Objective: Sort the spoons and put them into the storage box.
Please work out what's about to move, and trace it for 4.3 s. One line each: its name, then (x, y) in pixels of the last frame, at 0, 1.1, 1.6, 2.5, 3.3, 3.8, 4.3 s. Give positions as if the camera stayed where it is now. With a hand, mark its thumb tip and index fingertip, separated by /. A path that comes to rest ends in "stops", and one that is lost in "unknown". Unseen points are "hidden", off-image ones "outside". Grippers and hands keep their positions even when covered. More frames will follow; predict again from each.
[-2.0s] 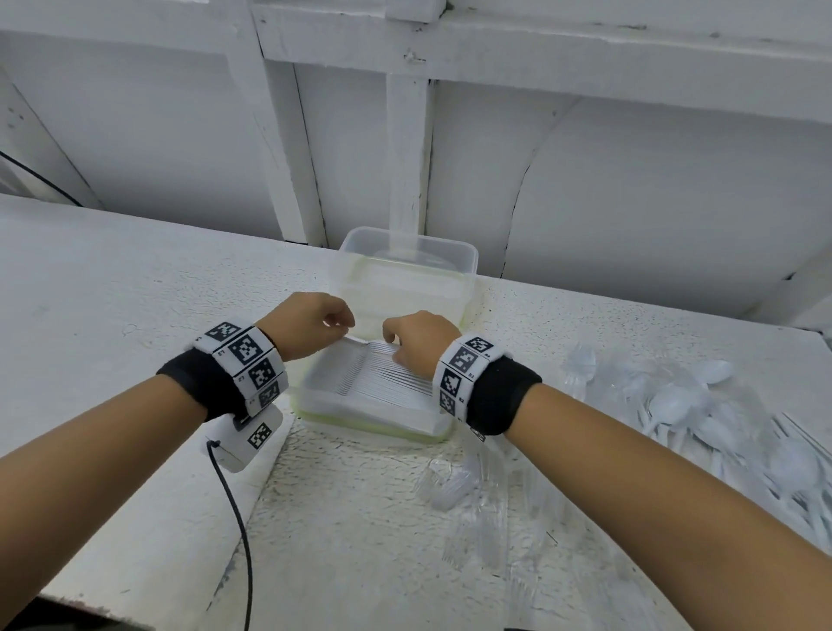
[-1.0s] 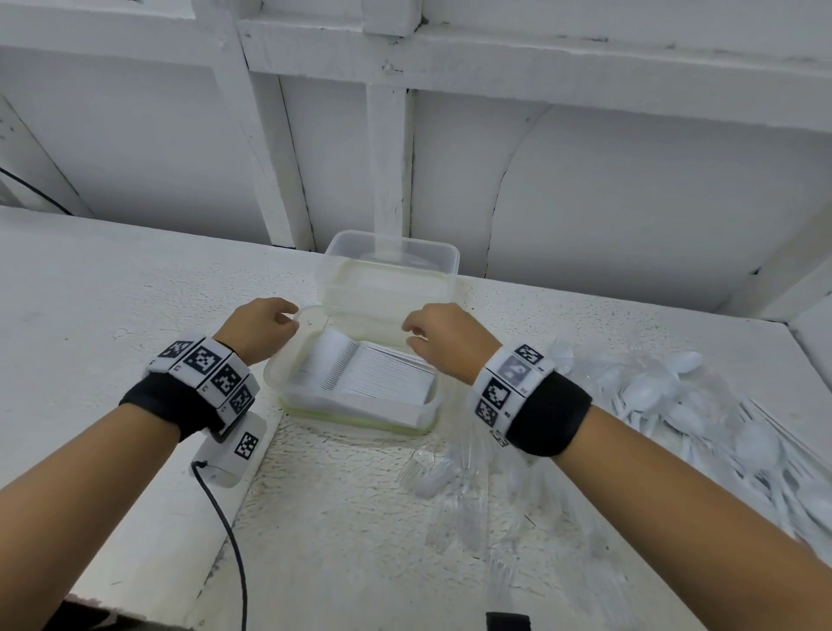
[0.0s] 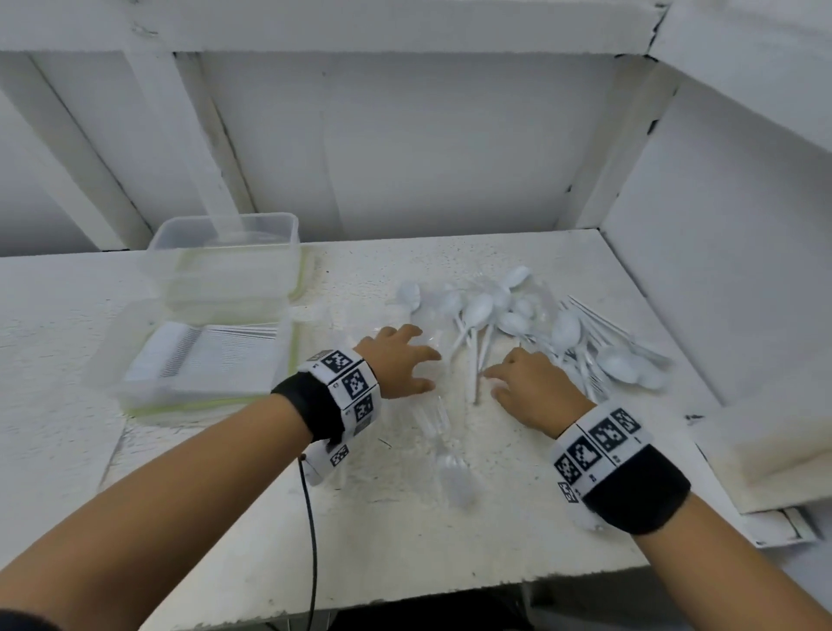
bunch of white plastic spoons: hidden (501, 325) (449, 299) (453, 306) (483, 327) (485, 316) (375, 293)
bunch of white plastic spoons: hidden (505, 355) (489, 345) (492, 343) (504, 353) (522, 341) (458, 314)
left hand: (436, 382)/(439, 352) (471, 352)/(454, 359) (451, 313)/(452, 318) (443, 331)/(445, 339) (487, 369)/(474, 371) (472, 344)/(472, 362) (370, 321)/(385, 321)
right hand: (491, 383)/(481, 369) (510, 360)/(506, 380) (513, 367)/(504, 369) (472, 367)/(494, 372) (506, 365)/(494, 369) (521, 358)/(507, 368) (457, 340)/(474, 336)

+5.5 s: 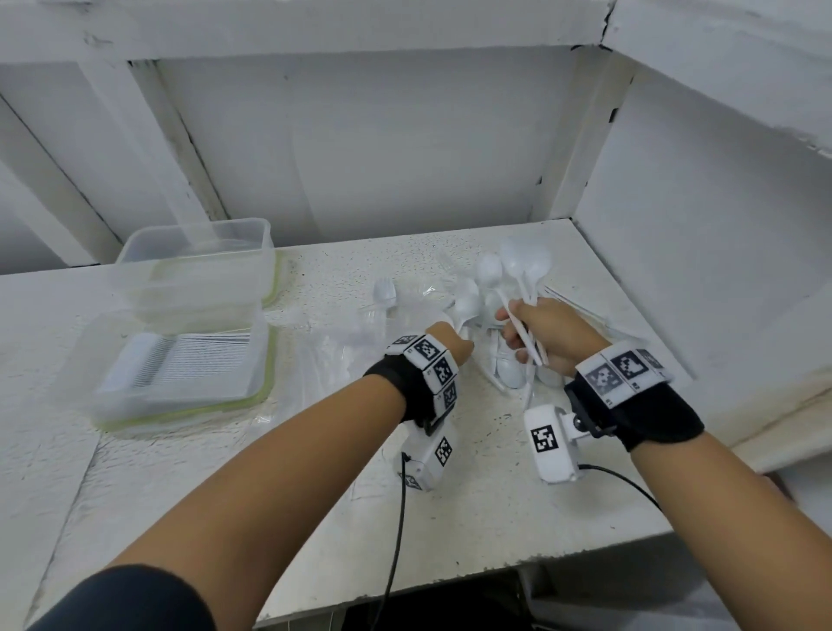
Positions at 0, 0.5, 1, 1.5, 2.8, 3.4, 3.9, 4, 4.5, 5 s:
bunch of white plastic spoons: (462, 312) (443, 317) (361, 331) (314, 348) (284, 359) (290, 361) (292, 368) (296, 372) (297, 386) (291, 375)
bunch of white plastic spoons: (520, 302) (508, 303) (430, 290) (401, 285) (341, 295) (363, 299) (350, 292) (344, 293) (347, 294) (337, 319)
left hand: (472, 341)/(458, 355) (445, 344)/(449, 360) (365, 359)/(380, 371) (302, 336)/(324, 363) (287, 359)/(288, 378) (288, 363)/(304, 380) (283, 363)/(290, 373) (292, 367)/(300, 375) (302, 369)/(328, 382) (299, 358)/(305, 365)
right hand: (509, 304)/(497, 320) (499, 319)/(480, 321) (400, 302)/(400, 314) (363, 308)/(368, 315) (321, 318)/(319, 335) (333, 324)/(346, 331) (312, 321)/(336, 329) (307, 320)/(329, 332) (306, 327)/(332, 316) (331, 331)/(330, 335)

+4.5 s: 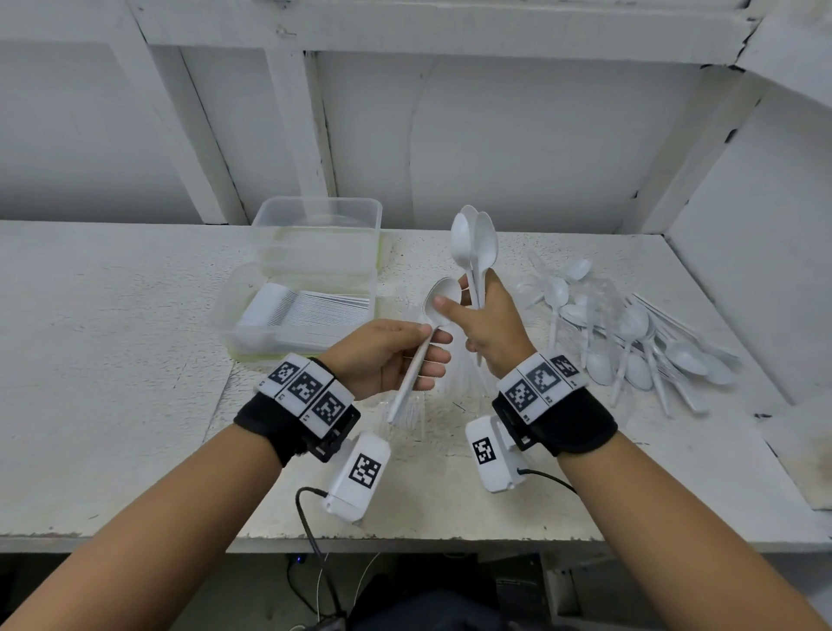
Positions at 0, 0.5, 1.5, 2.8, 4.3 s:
bunch of white plastic spoons: (425, 341) (417, 333) (418, 320) (425, 317) (398, 323)
bunch of white plastic spoons: (476, 268) (462, 290) (445, 307) (443, 306) hidden
left hand: (431, 327)/(452, 342) (425, 319)/(429, 325) (428, 313)/(435, 320) (433, 309)/(440, 313) (400, 328)/(395, 347)
right hand: (435, 292)/(458, 286) (454, 300)/(453, 302) (435, 312)/(431, 315) (439, 310)/(438, 325) (395, 332)/(385, 308)

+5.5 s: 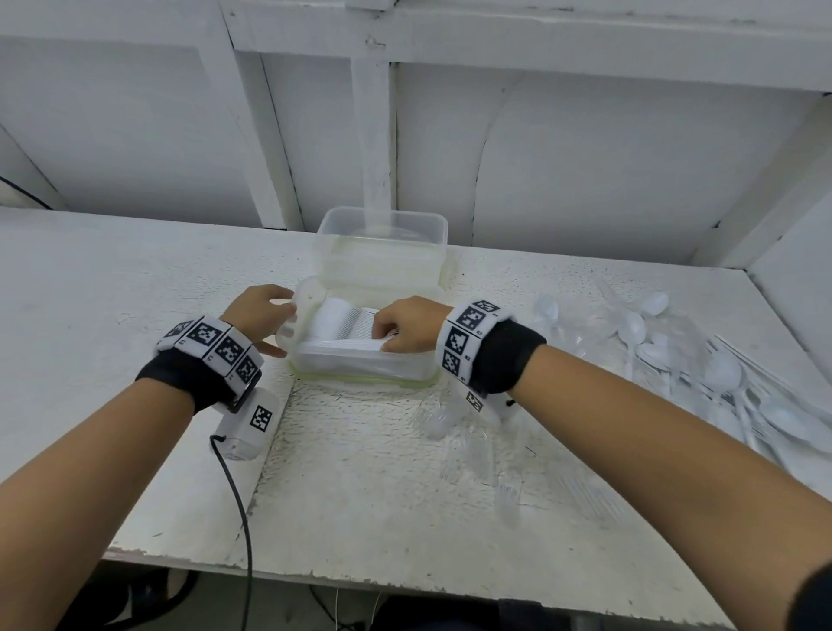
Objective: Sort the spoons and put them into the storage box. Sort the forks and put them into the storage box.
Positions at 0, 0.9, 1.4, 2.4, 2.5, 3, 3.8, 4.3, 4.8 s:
left hand: (294, 307)/(291, 297) (294, 307)/(295, 302) (292, 302)/(293, 301) (619, 346)/(612, 349) (631, 364)/(624, 377) (628, 384)/(627, 379) (482, 299)/(483, 307) (470, 319)/(481, 315) (476, 321)/(491, 317)
right hand: (383, 344)/(377, 336) (372, 341)/(375, 341) (381, 336)/(379, 337) (660, 360)/(650, 365) (667, 367)/(658, 373) (690, 351)/(676, 358) (567, 291)/(537, 272) (569, 315)/(569, 316) (565, 311)/(572, 314)

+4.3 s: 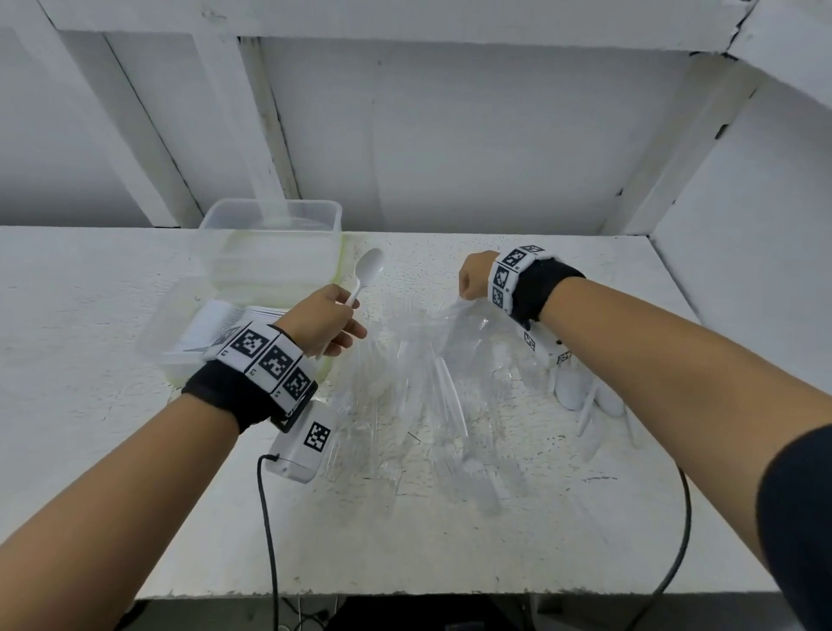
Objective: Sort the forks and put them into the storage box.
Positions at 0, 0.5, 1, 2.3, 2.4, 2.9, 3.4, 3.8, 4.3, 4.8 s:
bunch of white plastic spoons: (359, 286) (368, 289) (381, 288) (445, 305) (445, 305) (381, 250) (379, 270) (443, 266) (552, 324) (555, 324)
bunch of white plastic spoons: hidden hidden (449, 287) (548, 267) (561, 264) (546, 270) (541, 270) (583, 210) (621, 258) (628, 282)
left hand: (343, 312)/(358, 306) (351, 313)/(368, 307) (363, 310)/(379, 307) (450, 322)/(425, 328) (444, 322)/(426, 326) (386, 264)/(392, 272) (374, 292)/(384, 303) (446, 285)/(442, 295) (541, 333)/(535, 325) (536, 347)/(527, 343)
right hand: (466, 296)/(470, 297) (462, 292)/(466, 295) (460, 283)/(466, 289) (544, 250)/(535, 249) (555, 241)/(554, 235) (544, 272)/(548, 281) (545, 282)/(560, 278) (592, 212)/(587, 217) (598, 273)/(598, 281) (603, 298)/(603, 300)

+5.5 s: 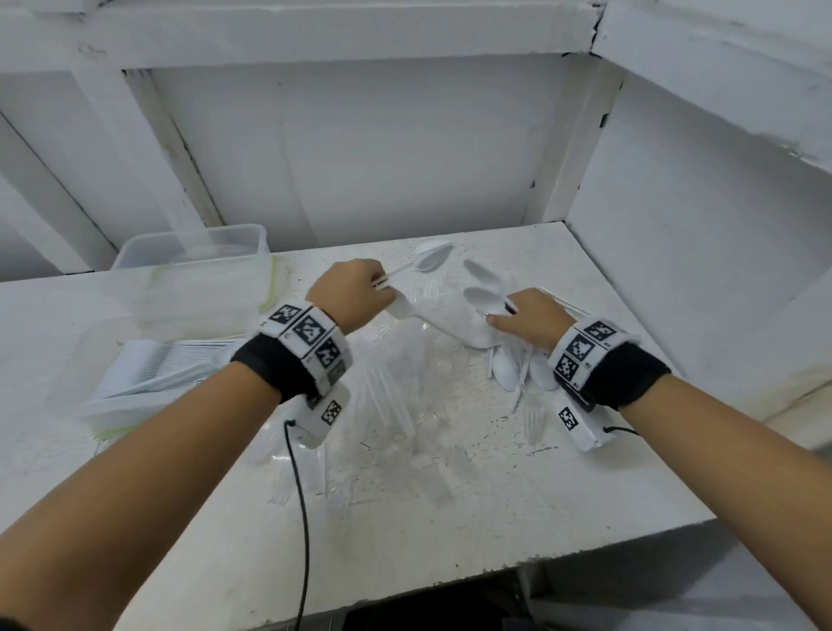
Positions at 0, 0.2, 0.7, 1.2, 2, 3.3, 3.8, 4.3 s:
bunch of white plastic spoons: (403, 268) (347, 270) (301, 283) (278, 281) (283, 280) (309, 348) (307, 354) (303, 347)
bunch of white plastic spoons: (491, 294) (472, 317) (461, 324) (437, 276) (336, 295) (353, 278) (362, 282) (358, 306)
left hand: (390, 284)/(383, 290) (329, 288)/(326, 299) (290, 308)/(292, 323) (279, 304)/(280, 321) (274, 292)/(298, 321) (293, 353)/(328, 351) (314, 363)/(330, 391) (308, 358)/(325, 369)
right hand: (491, 318)/(509, 327) (469, 341)/(488, 330) (470, 346)/(479, 329) (430, 280)/(436, 289) (320, 322)/(326, 324) (322, 295)/(327, 300) (325, 297)/(335, 292) (349, 303)/(349, 313)

